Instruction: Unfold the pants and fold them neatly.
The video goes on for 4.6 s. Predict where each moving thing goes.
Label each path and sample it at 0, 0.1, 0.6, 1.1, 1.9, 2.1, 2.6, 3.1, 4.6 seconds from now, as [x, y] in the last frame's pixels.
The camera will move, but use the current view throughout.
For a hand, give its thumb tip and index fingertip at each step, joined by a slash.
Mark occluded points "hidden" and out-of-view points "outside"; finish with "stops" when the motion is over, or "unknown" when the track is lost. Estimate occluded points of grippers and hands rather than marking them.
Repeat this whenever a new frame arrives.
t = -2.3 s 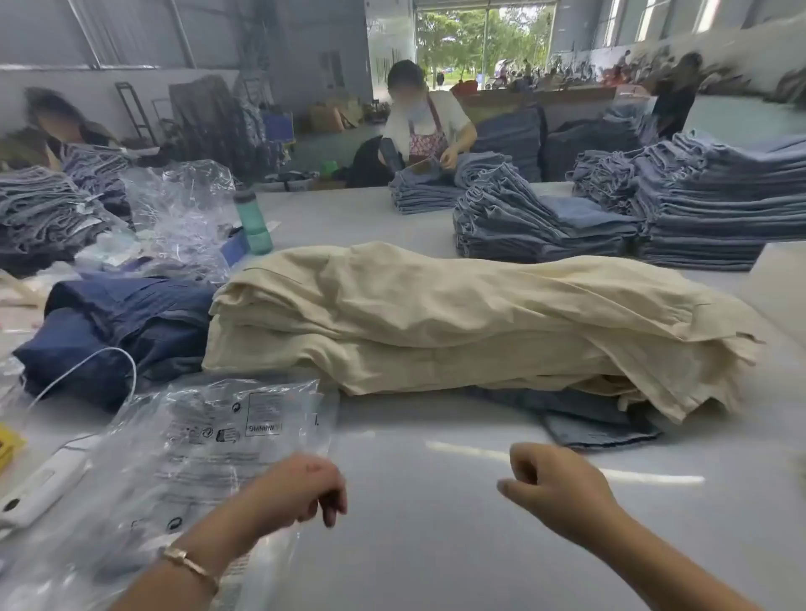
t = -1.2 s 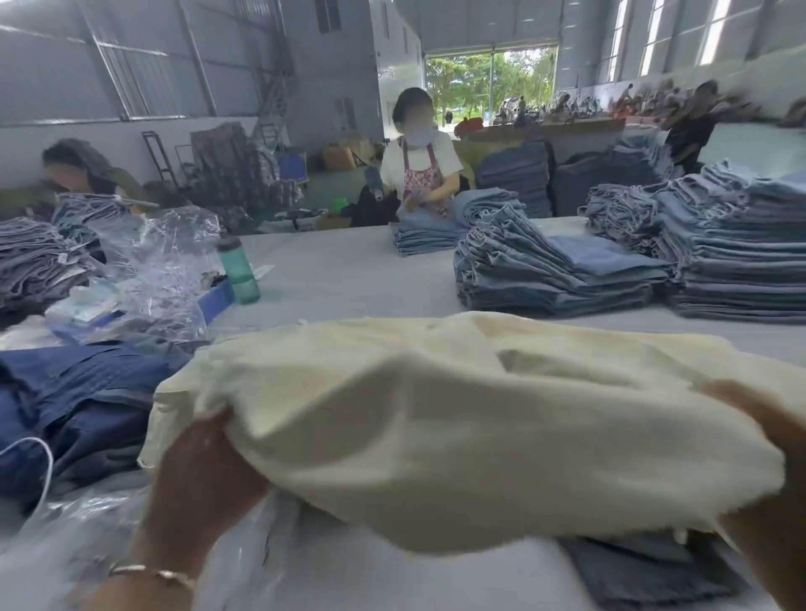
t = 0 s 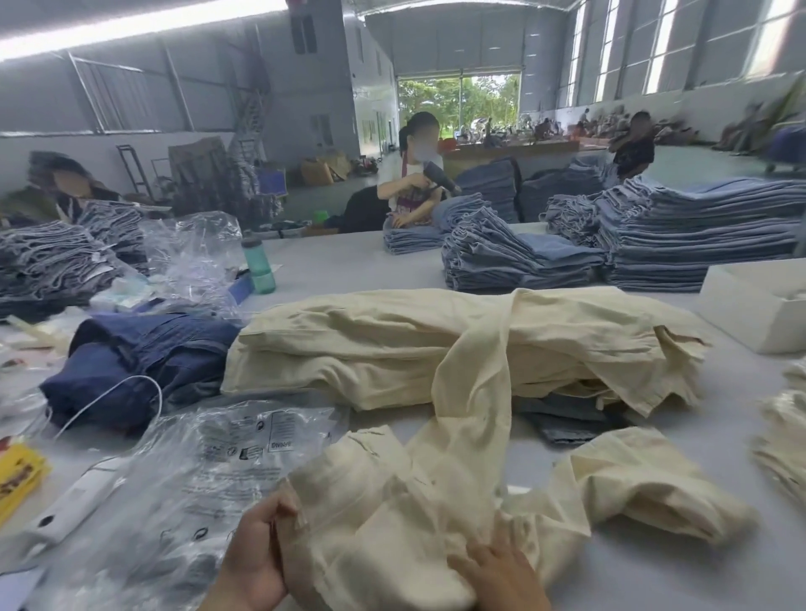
cream pants: [441, 517] [438, 532] [481, 591] [552, 538] [544, 509] [506, 505] [479, 519] [457, 548] [490, 472]
left hand: [306, 507]/[336, 476] [307, 516]/[341, 494] [380, 511]/[392, 519] [414, 432]/[398, 421] [218, 338]/[223, 328] [214, 344]/[220, 344] [312, 492]/[327, 487] [293, 585]/[287, 573] [295, 405]/[298, 397]
right hand: [464, 593]/[451, 581] [469, 570]/[460, 549] [470, 574]/[478, 513] [528, 572]/[528, 560] [664, 518]/[618, 507] [633, 445]/[606, 430] [332, 556]/[346, 469] [409, 418]/[398, 420] [393, 418]/[409, 389]

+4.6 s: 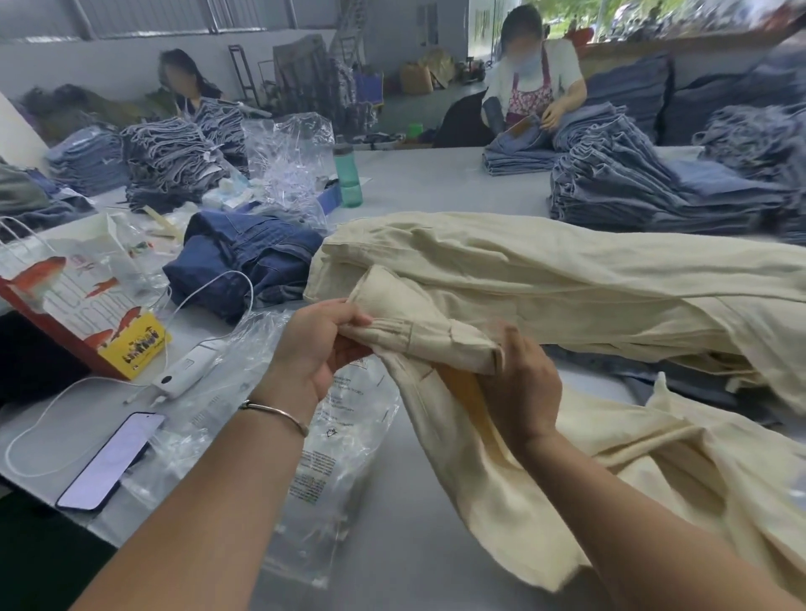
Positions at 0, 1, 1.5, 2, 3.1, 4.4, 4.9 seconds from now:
cream pants: [592, 447] [509, 481] [505, 465] [518, 494] [590, 485] [556, 477] [577, 490]
left hand: [368, 323]/[372, 315] [283, 377]/[283, 378] [310, 380]/[294, 380] [356, 421]/[343, 412] [594, 547]/[593, 588] [804, 449]/[795, 469] [761, 457]/[754, 481]
right hand: [471, 355]/[495, 327] [551, 520]/[539, 474] [621, 435]/[635, 444] [670, 576]/[638, 530] [775, 568]/[713, 478] outside outside

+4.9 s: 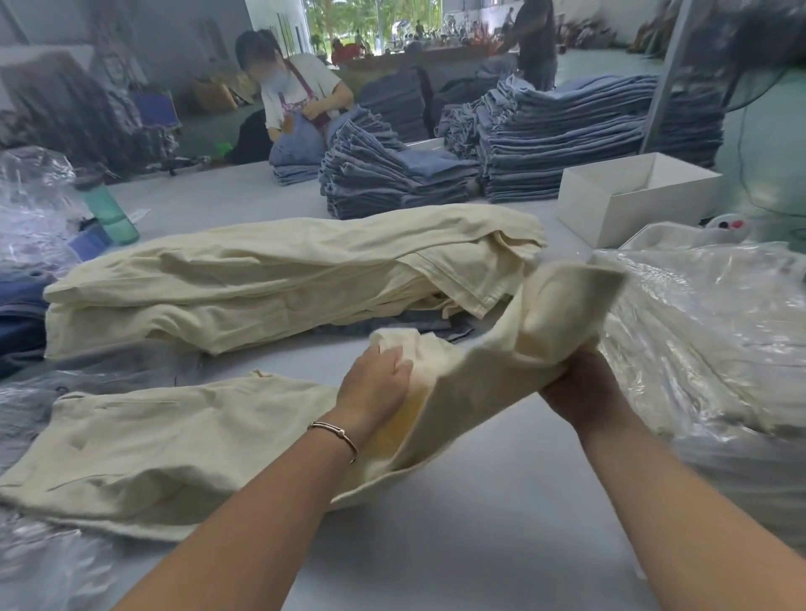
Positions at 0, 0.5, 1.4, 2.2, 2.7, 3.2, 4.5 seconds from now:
cream pants: [283, 435] [331, 447] [358, 450] [361, 455] [373, 443] [360, 454] [349, 474]
left hand: [403, 357]/[407, 376] [443, 420]/[412, 380] [552, 438]/[543, 418] [513, 467]/[504, 444] [450, 372]/[432, 336] [421, 434]/[422, 390] [243, 530]/[260, 507]

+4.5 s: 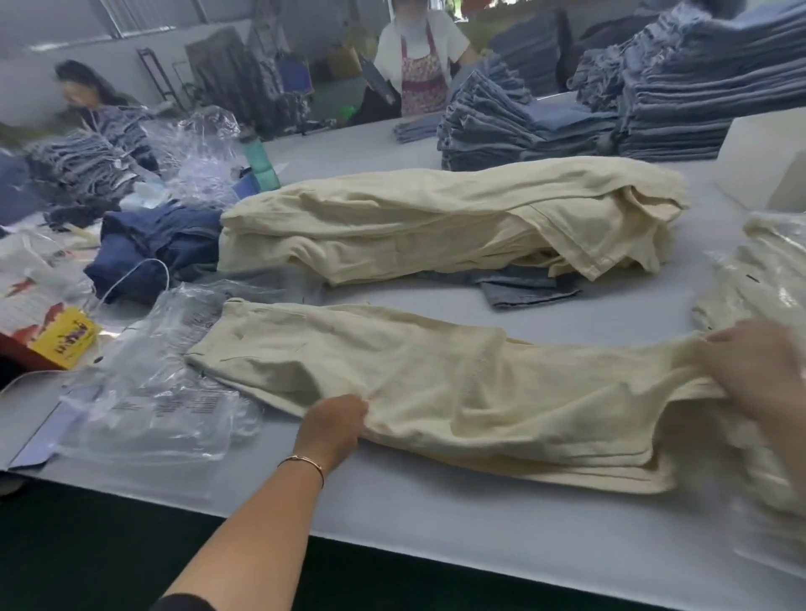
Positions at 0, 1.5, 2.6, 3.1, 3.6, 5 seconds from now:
cream pants: [441, 391] [324, 364] [391, 347] [477, 376] [494, 366] [518, 372]
left hand: [350, 416]/[363, 404] [197, 364]/[148, 381] [507, 339]/[501, 341] [585, 314]/[565, 316] [580, 326]/[577, 324] [617, 312]/[597, 316]
right hand: [682, 353]/[686, 361] [518, 310]/[519, 304] [602, 356]/[627, 367] [616, 368]/[595, 346] [606, 360]/[609, 364] [635, 386]/[662, 382]

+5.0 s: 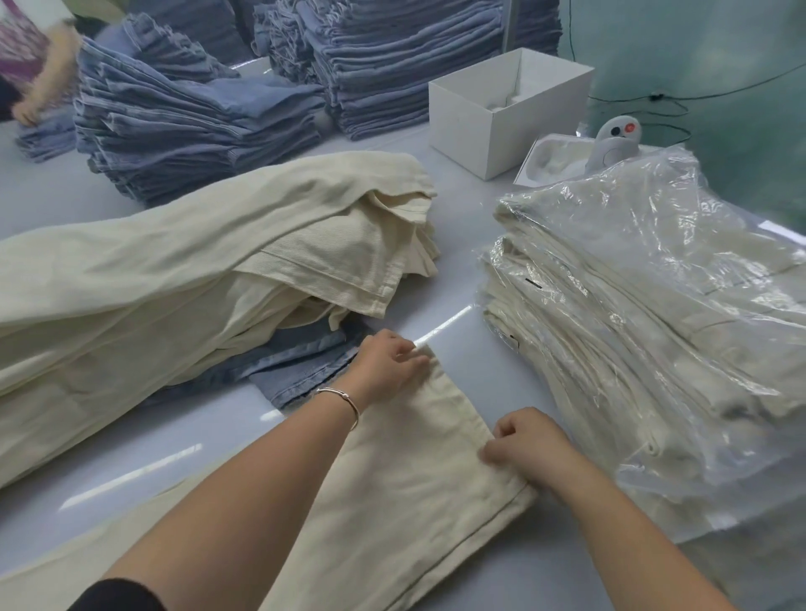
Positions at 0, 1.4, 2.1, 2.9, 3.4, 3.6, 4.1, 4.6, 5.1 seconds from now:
cream pants: [353, 517] outside outside outside outside outside outside outside outside
left hand: [425, 354]/[407, 369] [200, 479]/[213, 467] outside/[15, 592] outside outside outside outside outside outside
right hand: [484, 454]/[510, 447] [331, 443]/[332, 434] [244, 544]/[260, 472] [283, 486]/[299, 483] outside outside outside outside outside

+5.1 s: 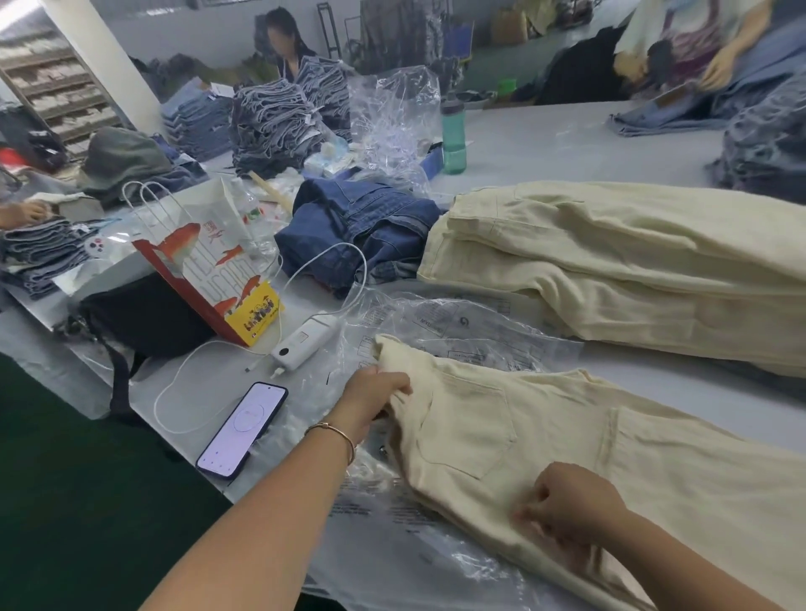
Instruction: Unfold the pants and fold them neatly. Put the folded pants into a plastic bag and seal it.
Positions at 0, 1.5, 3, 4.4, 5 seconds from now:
cream pants: [592, 460] outside outside outside outside
clear plastic bag: [397, 485] [397, 485] [467, 438] [472, 412] [478, 427]
left hand: [409, 392]/[405, 386] [673, 501]/[635, 489] [495, 353]/[475, 365] [578, 388]/[564, 412] [579, 408]/[549, 440]
right hand: [510, 507]/[551, 527] outside [741, 473]/[781, 412] outside/[756, 577] outside

